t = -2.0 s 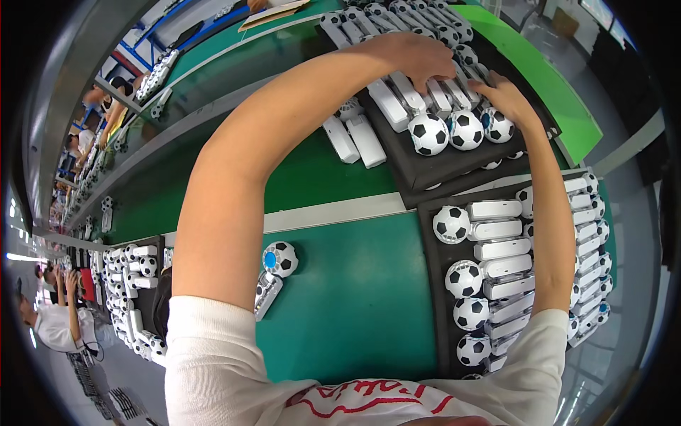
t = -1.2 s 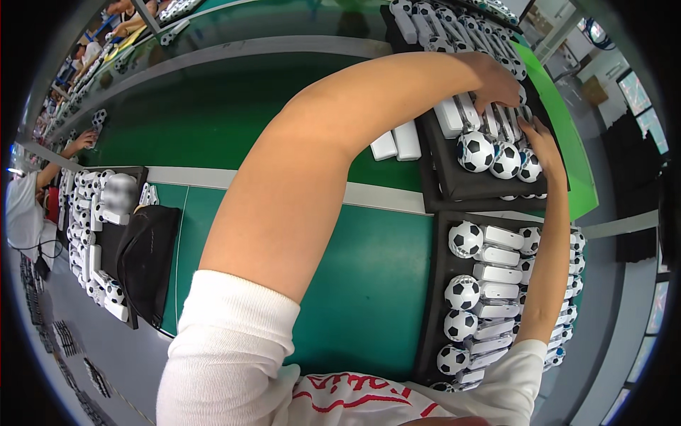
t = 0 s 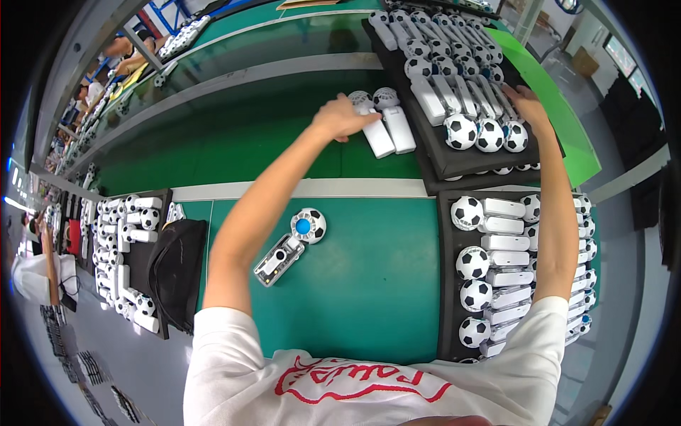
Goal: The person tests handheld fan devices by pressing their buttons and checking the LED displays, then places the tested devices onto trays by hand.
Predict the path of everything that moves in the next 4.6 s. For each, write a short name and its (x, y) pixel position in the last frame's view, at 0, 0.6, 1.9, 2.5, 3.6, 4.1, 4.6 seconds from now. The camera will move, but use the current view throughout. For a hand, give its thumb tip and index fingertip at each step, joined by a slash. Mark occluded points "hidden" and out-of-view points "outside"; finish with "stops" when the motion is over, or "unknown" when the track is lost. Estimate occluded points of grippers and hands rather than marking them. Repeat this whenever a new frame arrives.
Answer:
soccer-ball handheld fan: (371, 124) (295, 129) (278, 216) (282, 209) (264, 205) (235, 210) (236, 213)
soccer-ball handheld fan: (395, 120) (394, 108) (387, 249) (381, 256) (381, 259) (396, 296) (539, 407)
left hand: (377, 116)/(343, 105) (299, 124)/(309, 116) (289, 234)/(303, 191) (291, 234)/(300, 192) (281, 222)/(282, 181) (255, 198)/(254, 195) (253, 203)/(251, 204)
right hand: (503, 93)/(515, 87) (395, 123)/(397, 113) (374, 293)/(380, 236) (370, 287)/(375, 251) (364, 293)/(373, 250) (366, 302)/(388, 271) (522, 422)/(564, 400)

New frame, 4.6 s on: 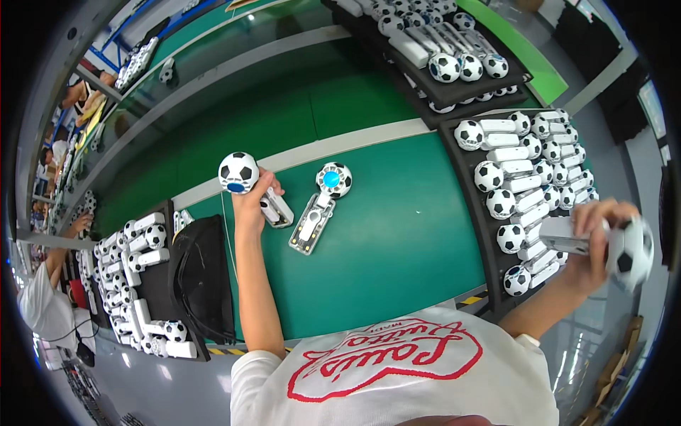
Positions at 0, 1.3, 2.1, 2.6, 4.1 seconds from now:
soccer-ball handheld fan: (255, 190) (245, 228) (250, 228) (252, 226) (471, 46)
soccer-ball handheld fan: (601, 245) (492, 35) (490, 44) (487, 42) (498, 54)
left hand: (270, 175)/(268, 177) (238, 210)/(246, 207) (243, 208)/(250, 206) (247, 207)/(252, 206) (469, 58)/(464, 47)
right hand: (598, 252)/(617, 221) (484, 27)/(488, 19) (462, 44)/(477, 45) (461, 44)/(471, 35) (481, 38)/(480, 35)

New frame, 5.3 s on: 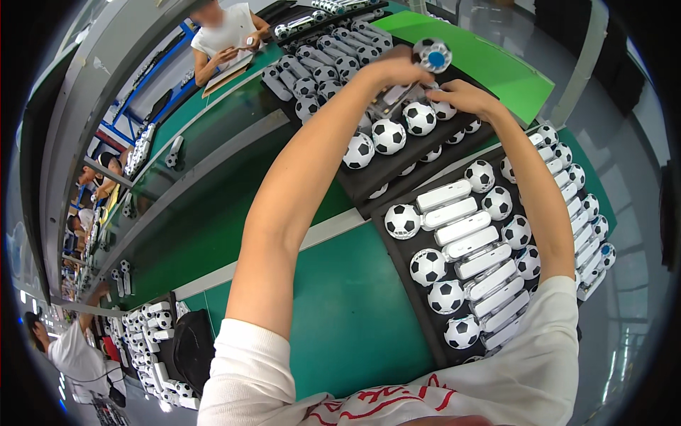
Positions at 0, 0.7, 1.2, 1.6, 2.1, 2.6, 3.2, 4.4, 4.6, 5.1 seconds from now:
soccer-ball handheld fan: (413, 77) (417, 56) (420, 70) (420, 70) hidden hidden hidden hidden hidden hidden
soccer-ball handheld fan: (429, 104) (433, 92) (429, 90) (429, 90) hidden hidden hidden hidden hidden hidden
soccer-ball handheld fan: (264, 309) (264, 309) (264, 309) (264, 309) (272, 301) (268, 291) (417, 42) (441, 70) (444, 80) (448, 77)
left hand: (428, 81)/(417, 69) (432, 45)/(435, 59) (339, 82)/(348, 77) (264, 228)/(265, 214) (278, 323)/(254, 309) (279, 309)/(278, 292) (426, 50)/(427, 54) (433, 75)/(427, 54) (430, 82)/(429, 60) (322, 195)/(320, 176)
right hand: (430, 100)/(434, 98) (439, 72)/(434, 74) (434, 75)/(433, 72) (440, 73)/(436, 70) (447, 59)/(444, 61) (449, 62)/(445, 64) (443, 60)/(432, 67) (455, 83)/(462, 70) (444, 77)/(449, 67) (466, 60)/(463, 68)

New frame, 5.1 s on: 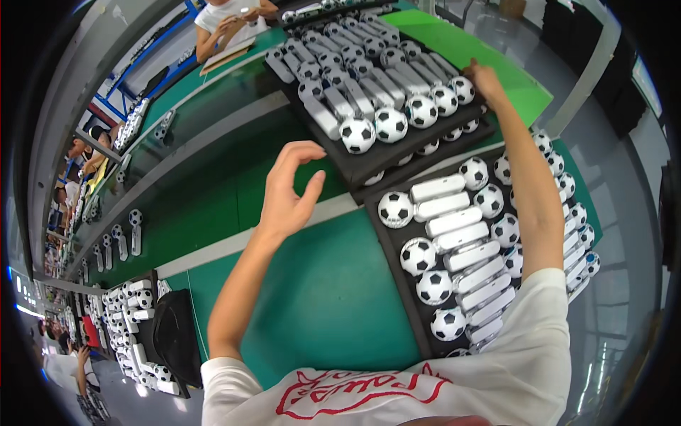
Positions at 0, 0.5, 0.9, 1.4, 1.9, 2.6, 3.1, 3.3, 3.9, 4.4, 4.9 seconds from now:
soccer-ball handheld fan: (135, 231) (135, 231) (135, 231) (135, 231) (135, 231) (157, 221) (203, 266) (226, 283) (233, 280) (230, 262) (291, 195)
left hand: (322, 176)/(322, 156) (348, 205)/(335, 183) (362, 205)/(351, 179) (362, 203)/(354, 181) (309, 225)/(303, 204) (174, 222)/(168, 224) (265, 267)/(253, 235) (279, 279)/(265, 241) (281, 285)/(271, 251) (259, 280)/(255, 249) (312, 222)/(311, 188)
right hand: (471, 63)/(466, 70) (497, 119)/(496, 120) (498, 121)/(503, 119) (499, 121)/(506, 119) (495, 121)/(500, 120) (317, 284)/(314, 262) (226, 228)/(232, 224) (245, 247)/(249, 241) (248, 265)/(249, 245) (223, 249)/(233, 226) (315, 195)/(343, 174)

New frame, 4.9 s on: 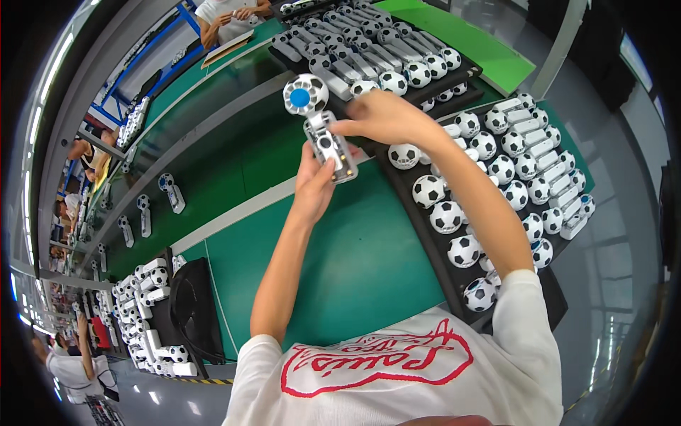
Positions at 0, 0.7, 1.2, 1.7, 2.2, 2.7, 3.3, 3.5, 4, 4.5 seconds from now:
soccer-ball handheld fan: (320, 128) (449, 27) (446, 36) (440, 35) (448, 34) (443, 40) (434, 42) (457, 35) hidden hidden
left hand: (335, 158)/(330, 135) (371, 197)/(365, 180) (371, 195)/(367, 181) (370, 198)/(367, 184) (373, 195)/(371, 182) (371, 196)/(370, 185) (366, 195)/(367, 189) unknown
right hand: (336, 135)/(357, 123) (461, 37)/(464, 43) (458, 44)/(460, 43) (454, 45)/(455, 43) (441, 28)/(441, 24) (431, 34)/(429, 33) (428, 38)/(431, 38) (472, 34)/(481, 33) (533, 94)/(538, 90) (512, 326)/(510, 324)

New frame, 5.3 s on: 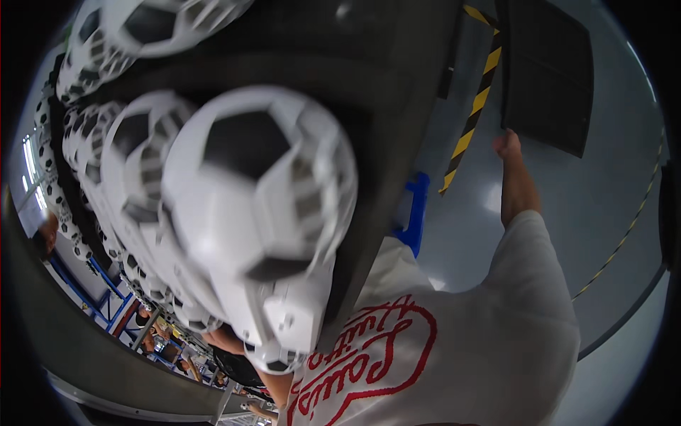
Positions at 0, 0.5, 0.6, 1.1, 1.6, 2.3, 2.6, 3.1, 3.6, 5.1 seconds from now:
soccer-ball handheld fan: (145, 287) (145, 287) (145, 287) (145, 287) (145, 287) (145, 287) (145, 287) (145, 287) (105, 212) (144, 399)
soccer-ball handheld fan: (164, 318) (164, 318) (164, 318) (164, 318) (164, 318) (164, 318) (164, 318) (120, 239) (137, 269) (200, 362)
black foam tray: (502, 69) (534, 83) (503, 74) hidden hidden (132, 309) (139, 334) (146, 391) stops
left hand: (200, 314)/(193, 301) (209, 310)/(206, 291) (205, 314)/(201, 293) (210, 285)/(232, 270) (175, 315)/(192, 282) (109, 255)/(109, 226) (119, 252)/(115, 232) (117, 249)/(118, 250) (138, 282)/(138, 274) outside
right hand: (505, 127)/(503, 130) (527, 133)/(518, 131) (514, 129)/(507, 132) (605, 129)/(598, 104) outside/(269, 400) (660, 220)/(615, 203) (525, 330)/(527, 311) outside (115, 214)/(112, 205) (101, 383)/(96, 371)

